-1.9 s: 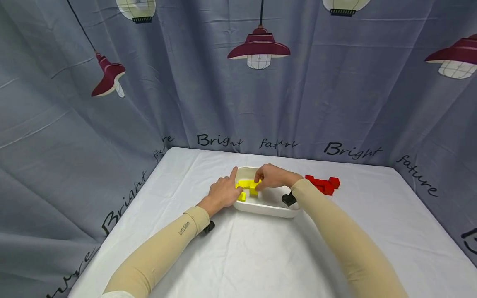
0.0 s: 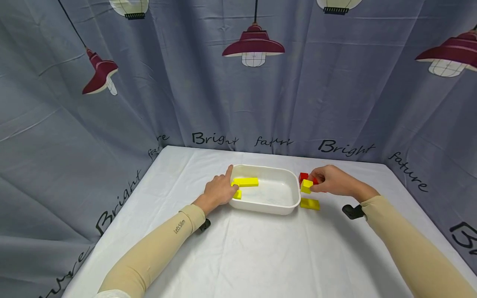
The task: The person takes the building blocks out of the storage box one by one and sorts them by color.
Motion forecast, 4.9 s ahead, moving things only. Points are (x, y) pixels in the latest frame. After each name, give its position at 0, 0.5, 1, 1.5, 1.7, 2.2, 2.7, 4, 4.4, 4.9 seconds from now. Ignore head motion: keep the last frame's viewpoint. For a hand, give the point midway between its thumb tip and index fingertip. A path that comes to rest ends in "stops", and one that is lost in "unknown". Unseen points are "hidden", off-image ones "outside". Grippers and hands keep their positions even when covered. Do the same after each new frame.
small yellow cube: (306, 186) (321, 195) (327, 203) stops
right hand: (316, 188) (331, 196) (334, 203) (333, 203) (330, 199) (308, 191) (285, 186) (255, 184) (249, 189) (246, 192)

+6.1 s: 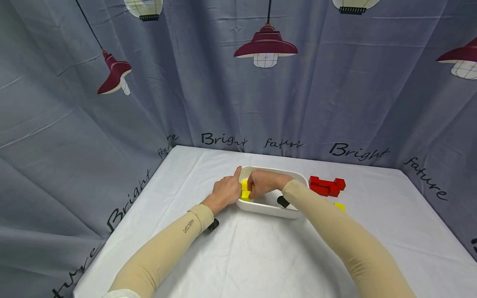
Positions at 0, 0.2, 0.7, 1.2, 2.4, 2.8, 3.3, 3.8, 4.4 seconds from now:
small yellow cube: (246, 195) (248, 193) (256, 191) (273, 186) (323, 190) (335, 194) (348, 199) (355, 206) (354, 211)
right hand: (256, 196) (258, 195) (266, 189) (284, 186) (334, 191) (347, 195) (359, 200) (366, 208) (365, 212)

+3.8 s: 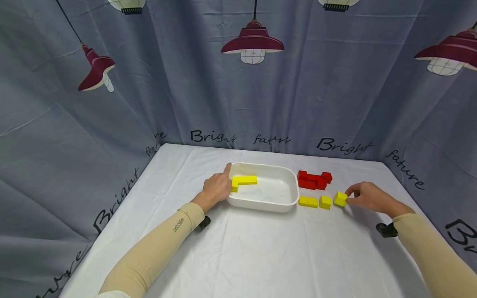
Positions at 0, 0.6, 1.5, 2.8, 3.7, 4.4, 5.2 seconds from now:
right hand: (351, 200) (350, 204) (323, 189) (276, 175) (262, 175) (258, 181) (260, 185)

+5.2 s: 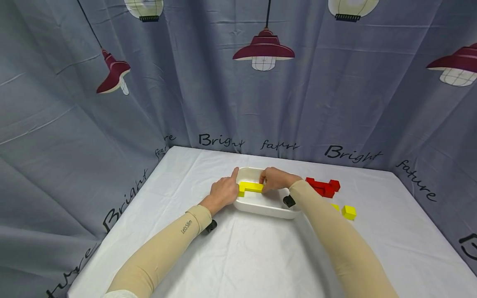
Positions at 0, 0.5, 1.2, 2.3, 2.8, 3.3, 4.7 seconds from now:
long yellow block: (252, 187) (257, 186) (275, 184) (309, 196) (321, 204) (326, 214) (321, 219)
right hand: (267, 190) (273, 188) (290, 185) (329, 199) (342, 206) (345, 216) (331, 215)

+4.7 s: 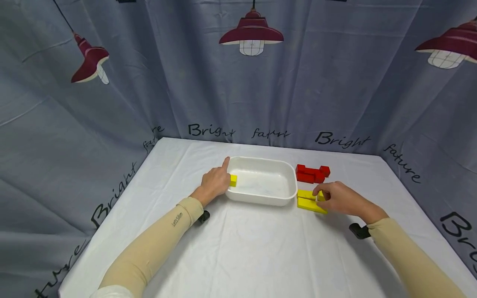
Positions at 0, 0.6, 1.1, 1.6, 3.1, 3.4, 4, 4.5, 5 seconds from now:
small yellow cube: (233, 180) (233, 180) (233, 180) (233, 180) (233, 180) (233, 182) (234, 181) (242, 179) (259, 176)
right hand: (322, 202) (300, 190) (283, 181) (264, 175) (240, 180) (240, 181) (243, 180) (251, 177) (267, 177)

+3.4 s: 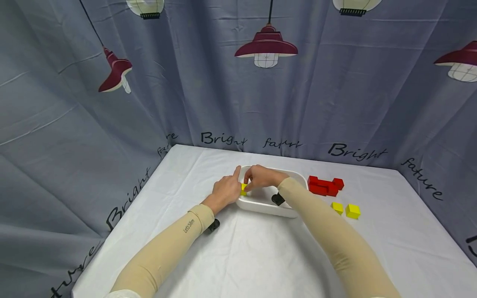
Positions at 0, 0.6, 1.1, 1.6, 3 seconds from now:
small yellow cube: (244, 190) (245, 189) (253, 187) (270, 185) (333, 208)
right hand: (251, 189) (254, 188) (262, 186) (279, 186) (342, 209)

